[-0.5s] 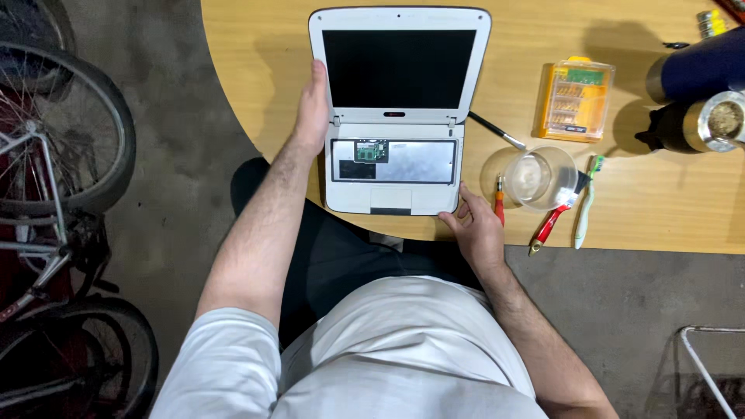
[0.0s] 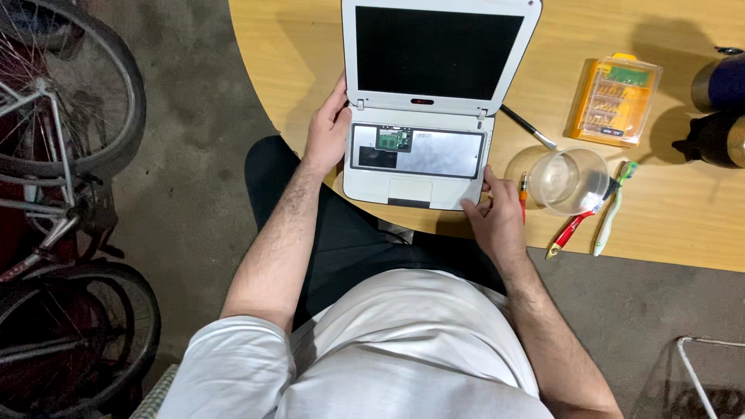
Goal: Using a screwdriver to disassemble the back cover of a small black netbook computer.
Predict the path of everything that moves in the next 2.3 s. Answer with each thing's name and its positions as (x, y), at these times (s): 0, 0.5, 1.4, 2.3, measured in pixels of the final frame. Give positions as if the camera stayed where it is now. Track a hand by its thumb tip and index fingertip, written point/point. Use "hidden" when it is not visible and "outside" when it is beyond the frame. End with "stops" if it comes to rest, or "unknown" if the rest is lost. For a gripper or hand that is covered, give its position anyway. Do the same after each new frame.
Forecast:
small netbook with white interior: (421, 112) (420, 112) (418, 126) (425, 159)
left hand: (348, 109)/(347, 70) (349, 101)/(347, 73) (351, 116)/(348, 87) (336, 132)/(343, 125)
right hand: (465, 202)/(484, 169) (465, 176)/(497, 141) (470, 191)/(487, 161) (509, 146)/(510, 152)

